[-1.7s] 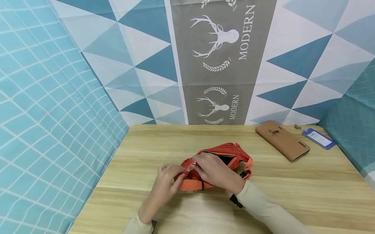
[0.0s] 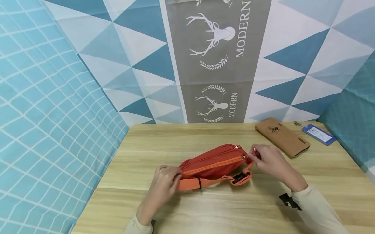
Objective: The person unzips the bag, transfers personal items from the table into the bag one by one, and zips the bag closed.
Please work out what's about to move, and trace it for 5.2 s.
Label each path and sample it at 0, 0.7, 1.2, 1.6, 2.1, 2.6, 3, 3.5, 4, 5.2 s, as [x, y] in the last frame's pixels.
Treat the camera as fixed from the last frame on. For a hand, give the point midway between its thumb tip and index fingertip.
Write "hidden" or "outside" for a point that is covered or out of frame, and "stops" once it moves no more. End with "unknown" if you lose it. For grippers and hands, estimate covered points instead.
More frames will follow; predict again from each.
left hand: [178, 176] [182, 169] [228, 154] [243, 155] [241, 150] [240, 148] [236, 150] [226, 154] [207, 153] [198, 152]
right hand: [248, 158] [246, 151] [247, 161] [252, 164] [249, 160] [239, 151] [237, 158] [237, 160] [237, 161] [221, 162]

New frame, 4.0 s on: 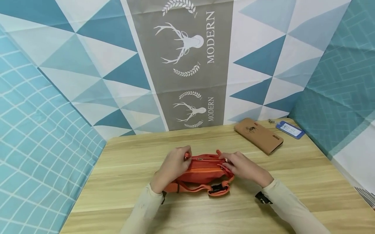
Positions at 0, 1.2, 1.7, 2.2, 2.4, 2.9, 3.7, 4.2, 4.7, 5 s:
red-orange waist bag: [198, 172] [190, 171] [193, 168] [195, 159] stops
brown leather wallet: [258, 135] [258, 135] [258, 135] [258, 135] [258, 135] [258, 135] [261, 134] [261, 134] [246, 121] [230, 125]
left hand: [187, 160] [177, 159] [182, 147] [180, 135] [182, 134] [181, 139] [182, 141] stops
right hand: [217, 164] [201, 167] [197, 180] [203, 172] [202, 168] [237, 142] [269, 137] [268, 136] [260, 129] [245, 134]

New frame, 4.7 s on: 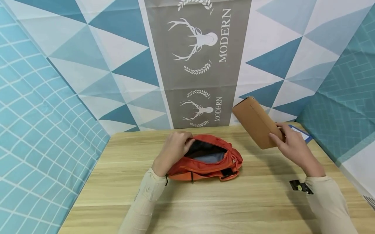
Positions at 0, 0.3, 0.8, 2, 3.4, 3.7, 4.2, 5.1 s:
brown leather wallet: [257, 123] [241, 126] [205, 147] [198, 160] [198, 156] [198, 155] [198, 151] [202, 152]
left hand: [190, 141] [190, 141] [188, 142] [192, 148] [192, 149] [182, 147] [181, 151] [189, 145]
right hand: [270, 131] [256, 135] [222, 151] [214, 154] [202, 156] [203, 154] stops

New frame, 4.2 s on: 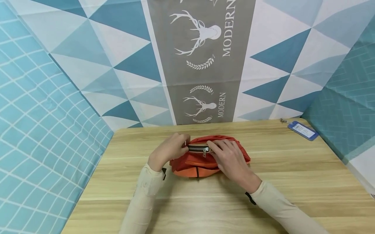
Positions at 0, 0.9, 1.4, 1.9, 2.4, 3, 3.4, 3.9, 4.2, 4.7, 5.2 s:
red-orange waist bag: [210, 158] [215, 158] [215, 156] [216, 156] [216, 157] [217, 157] [221, 157] stops
brown leather wallet: [201, 148] [212, 149] [215, 150] [216, 148] [219, 146] [214, 148] [222, 147] [218, 152] stops
left hand: [184, 148] [192, 142] [192, 144] [193, 143] [193, 144] [187, 148] [192, 149] [190, 158] [184, 161] [191, 156] [197, 151]
right hand: [206, 149] [208, 150] [205, 154] [203, 154] [197, 159] [202, 157] [203, 159] [205, 160] [208, 161] [209, 160] [226, 143]

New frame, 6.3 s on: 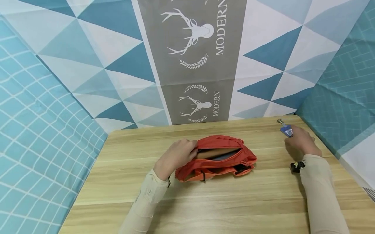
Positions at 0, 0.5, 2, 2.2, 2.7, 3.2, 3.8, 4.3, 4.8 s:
blue ID badge holder with clip: [289, 132] [290, 135] [249, 122] [238, 127] [216, 144] [210, 151] [206, 151] hidden hidden
left hand: [191, 152] [191, 152] [197, 143] [197, 144] [197, 146] [198, 147] stops
right hand: [288, 134] [295, 140] [253, 124] [244, 130] [228, 144] [217, 151] [212, 159] [202, 160] [193, 171]

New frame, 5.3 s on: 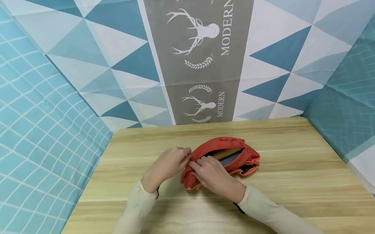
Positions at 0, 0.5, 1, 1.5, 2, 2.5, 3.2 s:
left hand: [185, 160] [184, 168] [193, 170] [191, 172] [187, 173] [186, 174] [185, 170]
right hand: [188, 170] [187, 168] [192, 167] [201, 162] [221, 153] [241, 145] [248, 145]

